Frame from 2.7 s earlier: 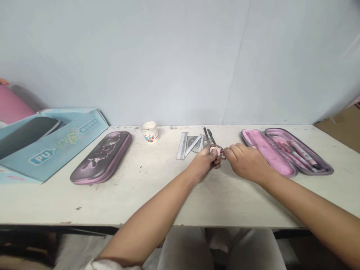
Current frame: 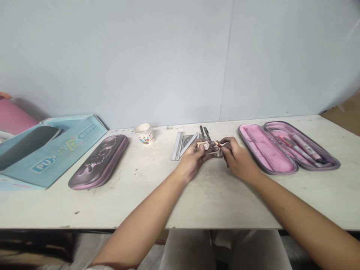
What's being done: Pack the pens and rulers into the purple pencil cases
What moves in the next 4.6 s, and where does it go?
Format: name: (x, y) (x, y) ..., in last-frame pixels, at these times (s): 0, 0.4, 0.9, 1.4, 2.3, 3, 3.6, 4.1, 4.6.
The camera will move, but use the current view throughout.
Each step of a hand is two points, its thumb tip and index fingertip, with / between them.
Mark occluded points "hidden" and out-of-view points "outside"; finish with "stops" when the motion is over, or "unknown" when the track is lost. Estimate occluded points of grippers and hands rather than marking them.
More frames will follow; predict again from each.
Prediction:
small pink pencil sharpener: (203, 145) (204, 146) (204, 145) (205, 147) (264, 150) (118, 124) (123, 128) (127, 131) (199, 116)
dark pencil with yellow end: (219, 145) (217, 145) (218, 145) (217, 143) (287, 139) hidden hidden hidden (297, 151)
printed paper cup: (145, 133) (145, 133) (145, 133) (145, 133) (145, 133) (145, 133) (144, 138) (153, 133) (155, 125)
left hand: (207, 144)/(208, 143) (207, 144)/(209, 143) (207, 145)/(209, 142) (209, 146)/(210, 143) (276, 153)/(268, 151) (125, 123)/(127, 125) (137, 133)/(139, 130) (129, 133)/(137, 130) (201, 119)/(207, 116)
right hand: (223, 148)/(220, 145) (224, 150)/(213, 142) (224, 148)/(215, 139) (223, 149)/(217, 140) (292, 140)/(290, 140) (150, 138)/(152, 134) (145, 139)/(149, 139) (154, 132)/(156, 130) (202, 123)/(201, 117)

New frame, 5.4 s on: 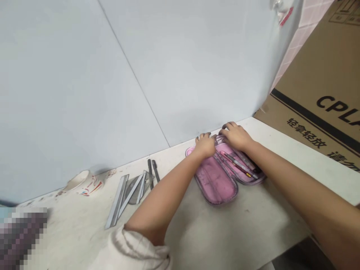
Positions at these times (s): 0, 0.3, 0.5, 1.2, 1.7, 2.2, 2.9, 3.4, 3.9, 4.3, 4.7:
short white and orange pencil: (161, 204) (161, 204) (161, 204) (205, 181) (253, 161) hidden hidden hidden hidden hidden hidden
black capped pen: (156, 171) (156, 171) (156, 171) (156, 171) (156, 171) (156, 171) (161, 174) (167, 187) (161, 211) (167, 180) (165, 183)
left hand: (213, 145)/(216, 135) (184, 145)/(189, 138) (161, 172)/(168, 165) (201, 186)/(203, 175) (257, 176)/(244, 161) (221, 182)/(213, 166) (140, 205)/(143, 189) (144, 207)/(152, 197) (134, 250)/(140, 231) (133, 225)/(138, 215) (148, 206)/(152, 191)
right hand: (223, 137)/(220, 134) (207, 143)/(205, 140) (179, 182)/(180, 175) (209, 187)/(209, 178) (259, 161)/(263, 158) (230, 165)/(232, 160) (163, 185)/(171, 178) (167, 193)/(177, 196) (163, 224)/(173, 222) (179, 198)/(184, 198) (169, 201)/(171, 194)

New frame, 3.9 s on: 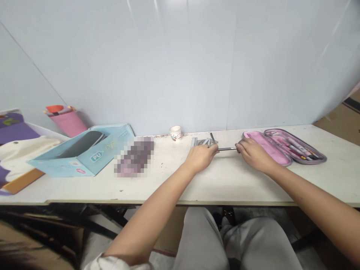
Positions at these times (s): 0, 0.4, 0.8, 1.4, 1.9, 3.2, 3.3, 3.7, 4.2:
black capped pen: (227, 149) (233, 134) (228, 138) (232, 143) (231, 148) (289, 146) (294, 146) stops
slim black pen: (213, 140) (213, 140) (213, 140) (213, 140) (213, 140) (213, 140) (213, 140) (212, 139) (229, 133)
left hand: (219, 153)/(216, 151) (216, 145)/(214, 146) (222, 141)/(222, 137) (214, 145)/(217, 145) (219, 149)/(221, 148) (267, 145)/(266, 139) (250, 143)/(249, 138) (212, 149)/(213, 144) (224, 149)/(227, 141)
right hand: (237, 146)/(238, 153) (248, 137)/(248, 142) (238, 141)/(236, 141) (249, 140)/(246, 140) (245, 143)/(242, 145) (283, 141)/(280, 139) (268, 140)/(265, 138) (215, 146)/(218, 144) (234, 141)/(236, 142)

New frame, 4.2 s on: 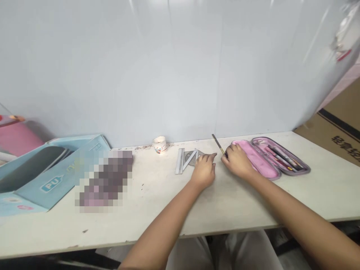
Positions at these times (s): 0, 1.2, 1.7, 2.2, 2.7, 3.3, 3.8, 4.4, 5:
long clear set square: (189, 159) (189, 159) (192, 157) (195, 156) (223, 153) (261, 149) (254, 157) (249, 159) (249, 159)
clear gray protractor: (191, 158) (191, 158) (191, 158) (191, 158) (191, 158) (191, 158) (191, 158) (197, 156) (208, 153)
left hand: (215, 165)/(218, 155) (210, 158)/(211, 151) (183, 159)/(185, 154) (192, 154)/(190, 151) unknown
right hand: (224, 155)/(226, 154) (228, 158)/(229, 157) (187, 163)/(187, 162) (193, 166)/(198, 162) unknown

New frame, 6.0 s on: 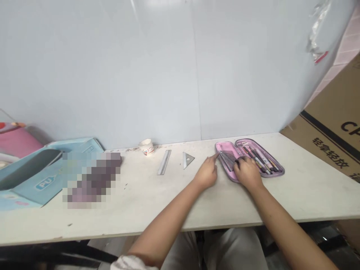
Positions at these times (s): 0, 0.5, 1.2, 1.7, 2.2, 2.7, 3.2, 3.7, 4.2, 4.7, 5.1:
purple pencil case with pink lining: (249, 158) (249, 158) (249, 158) (249, 158) (249, 158) (249, 158) (249, 158) (236, 163) (217, 166) (211, 156) (187, 153)
clear straight ruler: (164, 162) (164, 162) (163, 160) (226, 154) (237, 163) (237, 163) hidden hidden hidden hidden hidden
small clear set square: (187, 160) (187, 160) (187, 160) (187, 160) (187, 160) (184, 160) (231, 157) (224, 163) hidden hidden hidden
left hand: (215, 168)/(219, 154) (165, 172)/(164, 162) (168, 174)/(167, 158) (231, 180)/(229, 159) (194, 157)/(195, 153) (180, 149)/(184, 151) (220, 163)/(222, 157) (214, 176)/(217, 166) (212, 186)/(216, 176) (221, 156)/(215, 148) (185, 141)/(182, 142)
right hand: (237, 163)/(237, 163) (170, 159)/(170, 162) (163, 162)/(164, 155) (227, 161)/(224, 152) (202, 162)/(203, 157) (188, 167)/(190, 165) (237, 153)/(240, 153) (229, 160)/(227, 156) (235, 149)/(236, 157) (239, 147)/(233, 152) (202, 160)/(205, 155)

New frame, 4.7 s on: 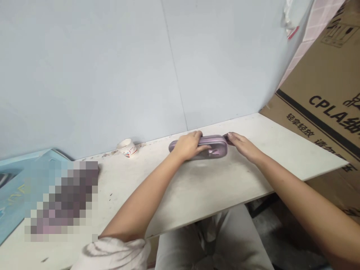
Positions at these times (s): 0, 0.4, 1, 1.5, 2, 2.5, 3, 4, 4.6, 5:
purple pencil case with pink lining: (199, 147) (173, 148) (179, 153) (181, 157) (181, 159) (180, 163) (176, 165) (238, 136) (159, 177) (120, 189)
left hand: (210, 146)/(202, 138) (170, 136)/(166, 138) (187, 145)/(179, 144) (193, 150)/(184, 147) (194, 155)/(184, 151) (189, 151)/(186, 154) (149, 163)/(156, 165) (221, 116)/(227, 111) (148, 172)/(147, 160) (99, 176)/(101, 168)
right hand: (227, 134)/(221, 140) (191, 153)/(193, 147) (215, 144)/(214, 146) (213, 158)/(208, 152) (216, 150)/(217, 152) (185, 147)/(189, 150) (189, 149)/(192, 149) (256, 129)/(252, 125) (165, 176)/(171, 169) (122, 175)/(132, 163)

